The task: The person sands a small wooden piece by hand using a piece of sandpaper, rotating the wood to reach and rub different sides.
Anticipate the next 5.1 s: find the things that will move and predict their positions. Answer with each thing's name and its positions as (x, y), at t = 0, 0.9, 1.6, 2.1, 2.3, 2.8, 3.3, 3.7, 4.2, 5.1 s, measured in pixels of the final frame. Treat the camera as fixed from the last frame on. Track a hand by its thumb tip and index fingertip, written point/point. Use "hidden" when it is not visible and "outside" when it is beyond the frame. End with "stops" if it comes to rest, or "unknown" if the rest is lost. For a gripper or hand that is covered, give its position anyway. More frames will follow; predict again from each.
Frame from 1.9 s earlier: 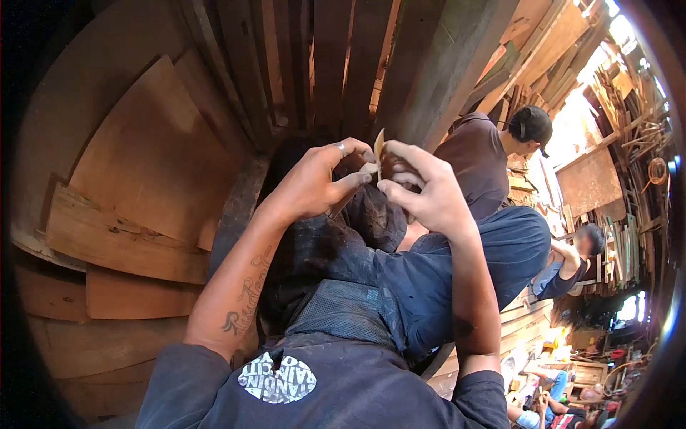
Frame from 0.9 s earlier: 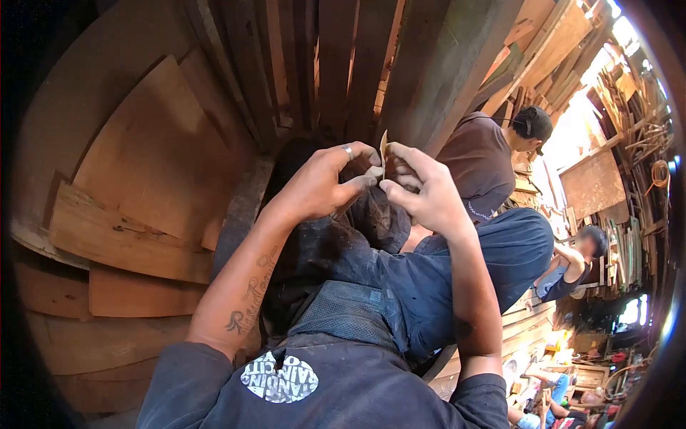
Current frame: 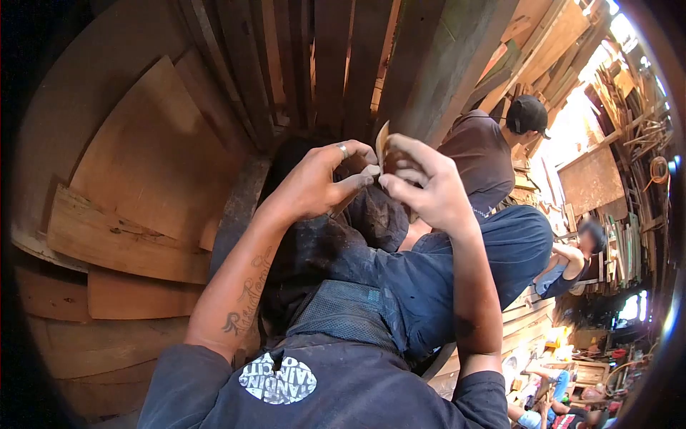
yellow-brown sandpaper piece: (383, 146) (371, 153) (379, 155) (374, 155) (373, 155) (379, 150) (380, 152) (373, 163) (377, 157) (370, 179)
small wooden piece: (368, 176) (353, 196) (358, 195) (357, 196) (356, 195) (359, 194) (358, 194) (355, 200) (358, 198) (352, 206)
left hand: (370, 182)/(373, 161) (367, 175)/(369, 150) (366, 179)/(370, 156) (368, 180)/(368, 159) (366, 177)/(367, 157) (369, 180)/(368, 163) (367, 180)/(367, 162) (367, 179)/(369, 161) (369, 181)/(369, 164) (365, 190)/(366, 181)
right hand: (384, 180)/(386, 141) (382, 185)/(383, 145) (386, 182)/(386, 146) (384, 185)/(384, 149) (382, 186)/(382, 150) (385, 178)/(388, 144) (387, 179)/(389, 144) (383, 193)/(379, 157) (385, 187)/(385, 151) (381, 205)/(377, 167)

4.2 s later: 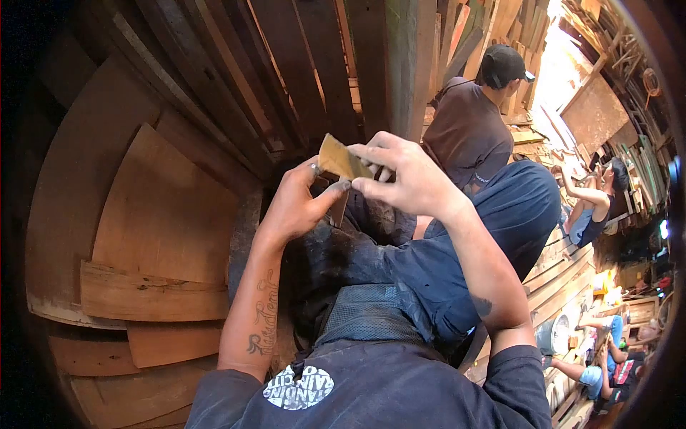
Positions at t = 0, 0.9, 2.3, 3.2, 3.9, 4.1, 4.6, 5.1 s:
yellow-brown sandpaper piece: (343, 161) (343, 183) (353, 162) (351, 176) (366, 168) (359, 168) (370, 161) (353, 169)
left hand: (345, 185)/(342, 168) (346, 194)/(347, 185) (353, 191)/(348, 180) (350, 197)/(345, 182) (354, 196)/(348, 182) (357, 197)/(350, 182) (355, 197)/(349, 183) (355, 197)/(346, 192)
right hand: (358, 187)/(351, 152) (360, 205)/(347, 170) (370, 183)/(358, 149) (370, 198)/(353, 164) (378, 186)/(368, 157) (375, 187)/(365, 156) (380, 177)/(371, 146) (370, 189)/(356, 160)

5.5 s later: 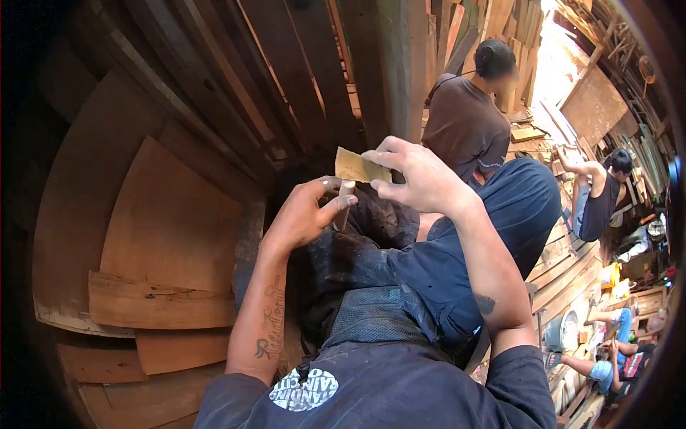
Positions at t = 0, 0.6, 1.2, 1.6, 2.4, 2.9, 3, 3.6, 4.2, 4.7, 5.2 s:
yellow-brown sandpaper piece: (361, 168) (363, 165) (364, 166) (356, 153) (342, 150) (362, 164) (343, 160) (354, 164) (356, 163) (361, 166) (346, 173)
left hand: (355, 198)/(348, 191) (356, 198)/(349, 188) (354, 199)/(347, 189) (353, 201)/(349, 194) (347, 193)/(346, 178) (345, 191)/(344, 178) (346, 191)/(346, 179) (346, 193)/(346, 185) stops
right hand: (380, 184)/(366, 155) (378, 181)/(361, 153) (382, 181)/(368, 154) (377, 174)/(365, 144) (364, 179)/(353, 146) (375, 179)/(365, 151) (365, 184)/(350, 151) (376, 182)/(359, 152) (374, 181)/(360, 152) (376, 179)/(364, 156) (371, 181)/(355, 163)

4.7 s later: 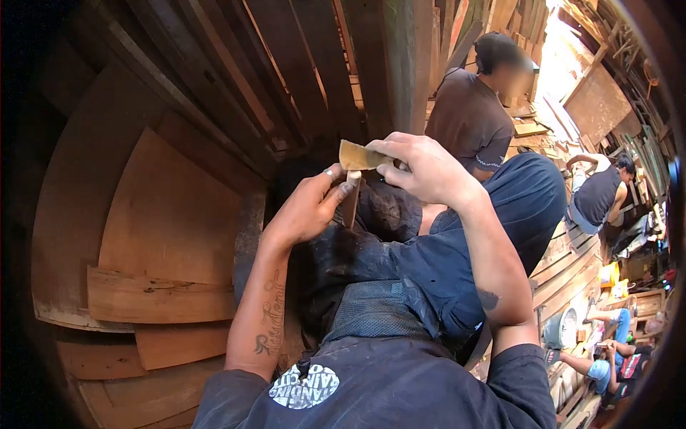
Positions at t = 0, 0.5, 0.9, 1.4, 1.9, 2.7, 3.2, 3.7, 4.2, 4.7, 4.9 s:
yellow-brown sandpaper piece: (364, 158) (349, 164) (360, 158) (351, 163) (349, 169) (378, 137) (352, 155) (338, 164) (341, 154) (343, 155) (335, 155)
small wooden piece: (350, 198) (351, 201) (351, 197) (351, 201) (350, 203) (349, 189) (351, 183) (337, 186) (323, 189) (320, 204) (321, 206)
left hand: (349, 183)/(349, 176) (350, 187)/(351, 181) (351, 184)/(352, 177) (350, 187)/(350, 178) (355, 188)/(358, 178) (358, 175)/(366, 171) (351, 175)/(361, 168) (343, 175)/(350, 186) (330, 167)/(336, 181) (319, 163)/(325, 175) (317, 163)/(325, 178)
right hand: (379, 171)/(367, 148) (375, 173)/(358, 154) (381, 165)/(366, 149) (378, 169)/(363, 153) (376, 172)/(359, 156) (401, 146)/(387, 129) (383, 160)/(364, 143) (375, 166)/(358, 151) (367, 174)/(354, 145) (360, 179)/(349, 145) (360, 178)/(347, 149)

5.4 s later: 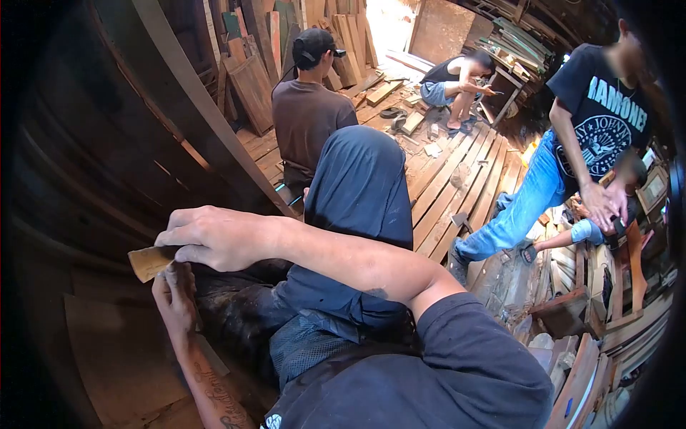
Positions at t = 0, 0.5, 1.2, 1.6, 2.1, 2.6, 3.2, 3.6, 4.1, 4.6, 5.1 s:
yellow-brown sandpaper piece: (154, 261) (154, 261) (150, 204) (152, 224) (165, 233) (180, 233) (166, 239) (168, 248) (169, 249) (168, 250) (156, 223)
small wooden piece: (188, 298) (185, 298) (171, 264) (167, 260) (195, 277) (200, 280) (200, 283) (204, 285) (203, 285) (205, 285) (182, 255)
left hand: (169, 265)/(185, 267) (165, 264)/(181, 267) (162, 261)/(181, 256) (168, 256)/(176, 243) (186, 251)/(201, 253) (191, 260)/(201, 259) (195, 259)/(205, 262) (202, 261)/(207, 260) (198, 261)/(205, 262) (201, 259)/(206, 266) (179, 250)/(187, 241)
right hand: (182, 262)/(162, 245) (181, 263)/(161, 247) (176, 211)/(155, 195) (178, 229)/(156, 211) (189, 237)/(177, 230) (202, 237)/(194, 227) (193, 240)/(183, 237) (195, 248)/(189, 245) (194, 251)/(191, 249) (193, 253)/(190, 248) (179, 231)/(171, 225)

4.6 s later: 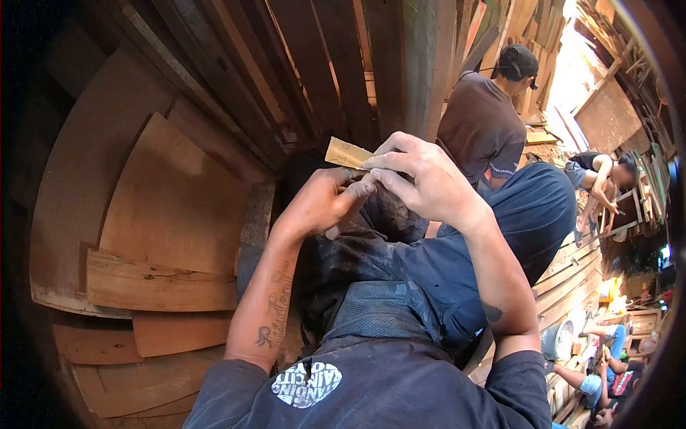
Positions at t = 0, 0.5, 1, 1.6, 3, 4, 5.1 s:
yellow-brown sandpaper piece: (352, 156) (371, 125) (364, 132) (356, 132) (362, 130) (376, 160) (366, 151)
small wooden piece: (349, 206) (358, 168) (363, 165) (363, 165) (362, 165) (354, 178) (348, 166)
left hand: (368, 183)/(359, 190) (364, 163)/(369, 159) (365, 166)/(369, 160) (362, 167)/(361, 157) (365, 164)/(367, 163) (361, 175)/(367, 173) (353, 159)/(360, 151)
right hand: (380, 177)/(375, 169) (393, 151)/(385, 139) (387, 159)/(375, 139) (378, 168)/(374, 151) (378, 162)/(369, 138) (375, 181)/(376, 156) (377, 175)/(360, 147)

